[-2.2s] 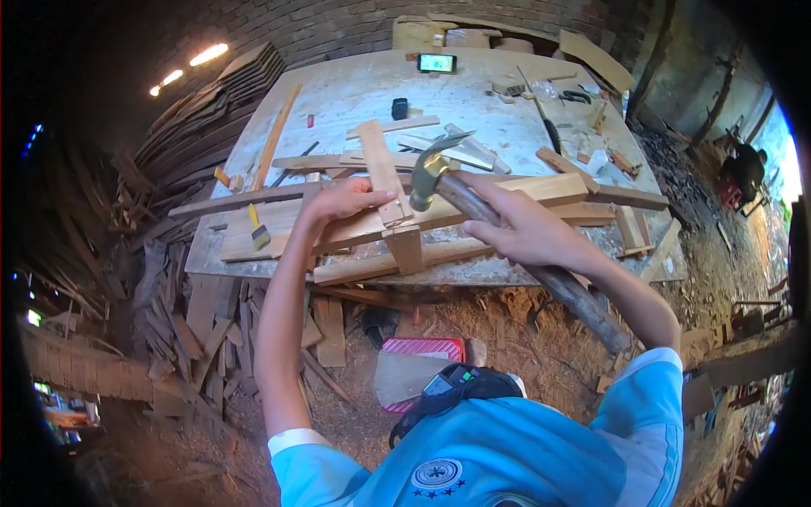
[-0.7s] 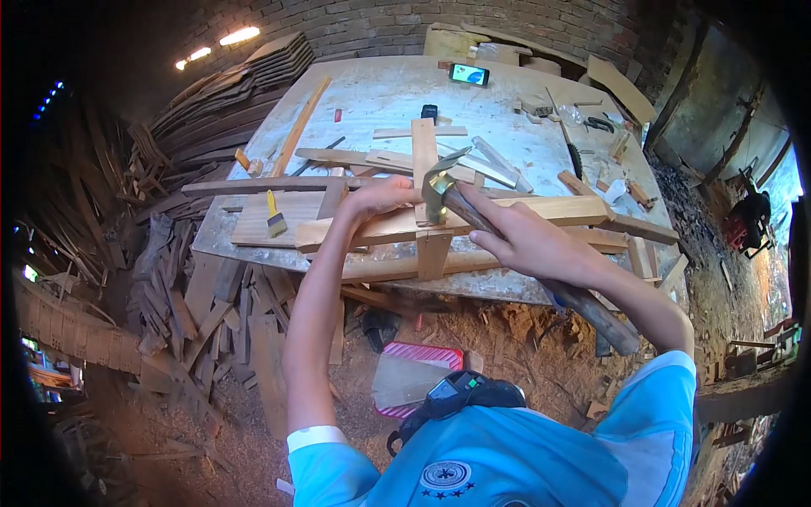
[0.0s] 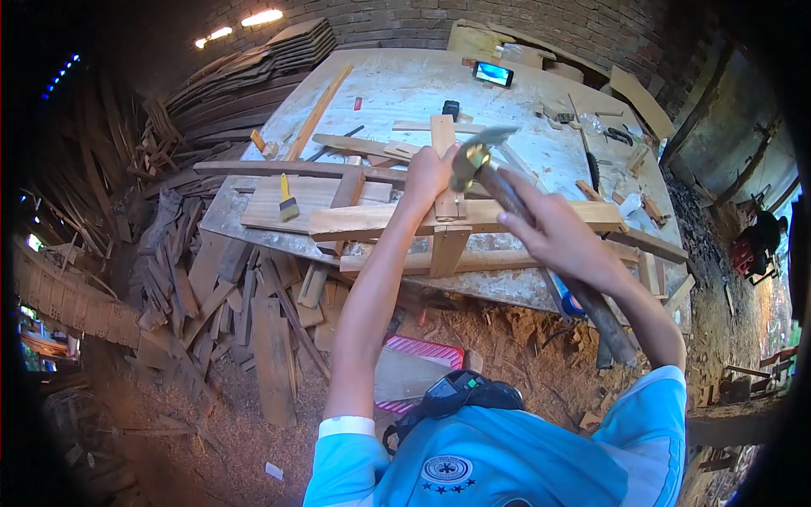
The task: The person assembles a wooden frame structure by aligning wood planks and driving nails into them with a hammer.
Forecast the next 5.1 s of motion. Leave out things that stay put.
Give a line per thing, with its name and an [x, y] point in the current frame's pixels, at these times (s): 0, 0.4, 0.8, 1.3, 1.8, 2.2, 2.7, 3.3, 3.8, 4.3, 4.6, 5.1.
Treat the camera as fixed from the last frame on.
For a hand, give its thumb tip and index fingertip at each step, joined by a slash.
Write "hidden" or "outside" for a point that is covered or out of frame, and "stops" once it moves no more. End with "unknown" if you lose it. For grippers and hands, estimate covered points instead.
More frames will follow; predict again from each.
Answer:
claw hammer with wooden handle: [532, 228] [540, 228] [528, 234] [535, 232] [554, 235] [602, 253] [640, 324] [621, 321] [621, 321] [621, 321] [621, 321] [617, 314]
small metal nail: hidden hidden hidden hidden hidden hidden hidden hidden hidden [508, 292] [517, 304] [436, 193]
left hand: [460, 149]/[439, 165] [459, 149]/[441, 164] [458, 146]/[442, 168] [458, 151]/[438, 167] [457, 145]/[437, 166] [466, 170]/[432, 174] [449, 210]/[434, 167] [444, 193]/[437, 173] [433, 206]/[428, 192] [502, 305]/[507, 289] [510, 310]/[514, 303] [431, 193]/[430, 191]
right hand: [508, 216]/[504, 177] [509, 214]/[505, 176] [506, 226]/[499, 188] [511, 225]/[503, 185] [526, 219]/[521, 174] [590, 217]/[589, 219] [640, 300]/[651, 290] [578, 279]/[580, 272] [499, 277]/[501, 275] [511, 299]/[504, 295] [519, 309]/[513, 302] [607, 326]/[622, 317]

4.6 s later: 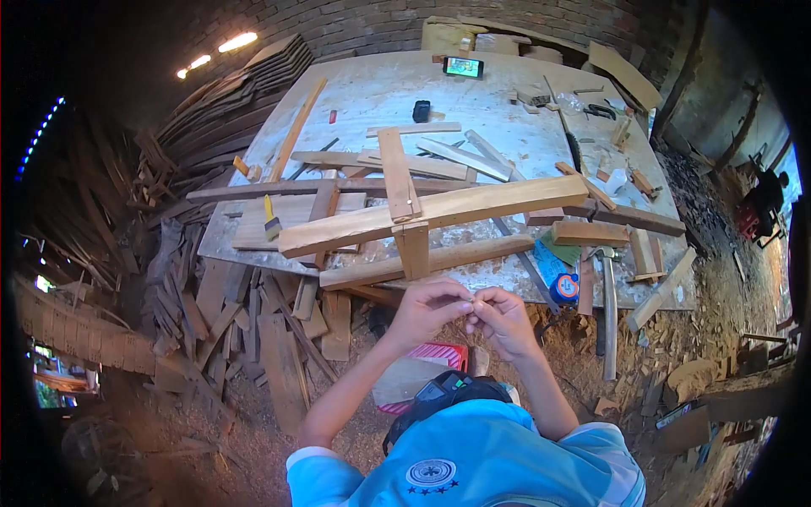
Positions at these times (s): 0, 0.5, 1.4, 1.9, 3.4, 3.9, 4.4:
claw hammer with wooden handle: [610, 307] [610, 298] [513, 234] [469, 257] [547, 238] [603, 249] [625, 276]
wooden frame assembly: [409, 223] [409, 223] [409, 223] [409, 223] [410, 222] [410, 223] [419, 254]
small metal nail: [474, 302] [386, 200] [396, 206] [394, 204] hidden hidden hidden
left hand: [466, 308]/[470, 301] [380, 201]/[381, 199] [390, 207]/[389, 202] [391, 206]/[391, 199] [400, 217]/[393, 201] [396, 198]/[388, 199] [407, 240]/[410, 246]
right hand: [477, 307]/[471, 300] [601, 311]/[617, 300] [518, 256]/[510, 246] [455, 261]/[459, 267] [561, 256]/[543, 229] [609, 257]/[593, 249] [621, 276]/[616, 267]

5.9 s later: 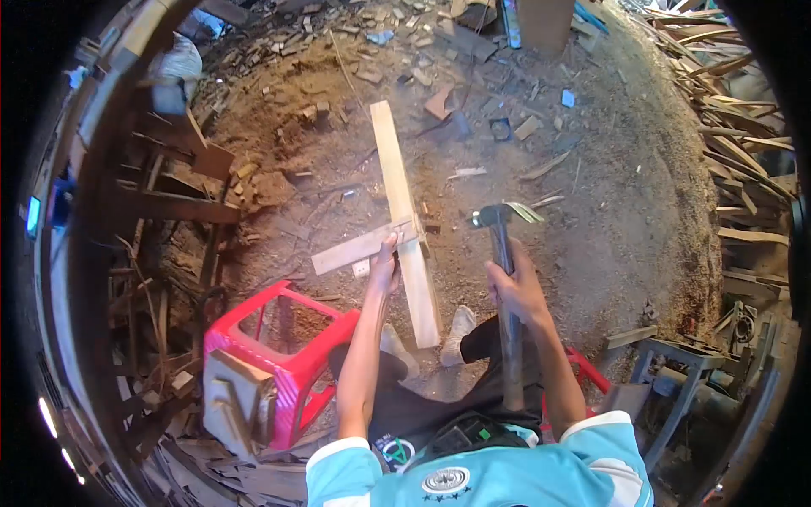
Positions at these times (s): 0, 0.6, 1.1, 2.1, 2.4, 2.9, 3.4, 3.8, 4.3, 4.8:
claw hammer with wooden handle: [507, 294] [461, 270] [450, 268] [466, 263] [458, 267] [490, 262] [502, 270] [467, 265] stops
left hand: [391, 234]/[405, 231] [401, 237]/[407, 230] [406, 237]/[405, 225] [404, 239]/[401, 226] [410, 241]/[403, 227] [406, 238]/[398, 223] [403, 234]/[396, 220] [403, 237]/[391, 221] stops
right hand: [488, 265]/[494, 244] [442, 257]/[440, 235] [434, 264]/[438, 239] [439, 275]/[443, 259] [445, 275]/[445, 256] [466, 270]/[472, 262] [460, 279]/[464, 269] [452, 267]/[453, 259] [445, 268]/[444, 256] [447, 270]/[448, 248]

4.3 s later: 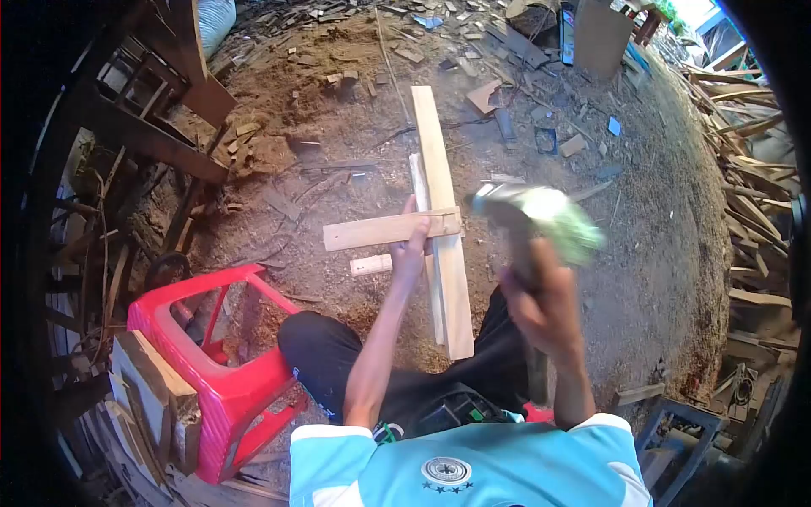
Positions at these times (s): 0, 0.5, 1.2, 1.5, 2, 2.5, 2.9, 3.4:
claw hammer with wooden handle: [532, 273] [545, 270] [569, 267] [546, 287] [534, 263] [551, 263] stops
wooden frame assembly: [438, 224] [436, 230] [446, 234] [436, 232] [437, 177] [399, 169] [410, 180] [405, 177]
left hand: [425, 225]/[412, 203] [427, 227]/[409, 200] [431, 231]/[415, 202] [428, 232]/[412, 201] [476, 240]/[473, 218] [433, 232]/[442, 211] [352, 195]/[332, 193] [341, 194]/[350, 202]
right hand: [510, 276]/[512, 255] [519, 277]/[527, 239] [508, 267]/[522, 270] [534, 246]/[534, 251] [533, 258]/[536, 250] [443, 171]/[460, 127] [465, 181]/[477, 147] [462, 202]/[464, 189]

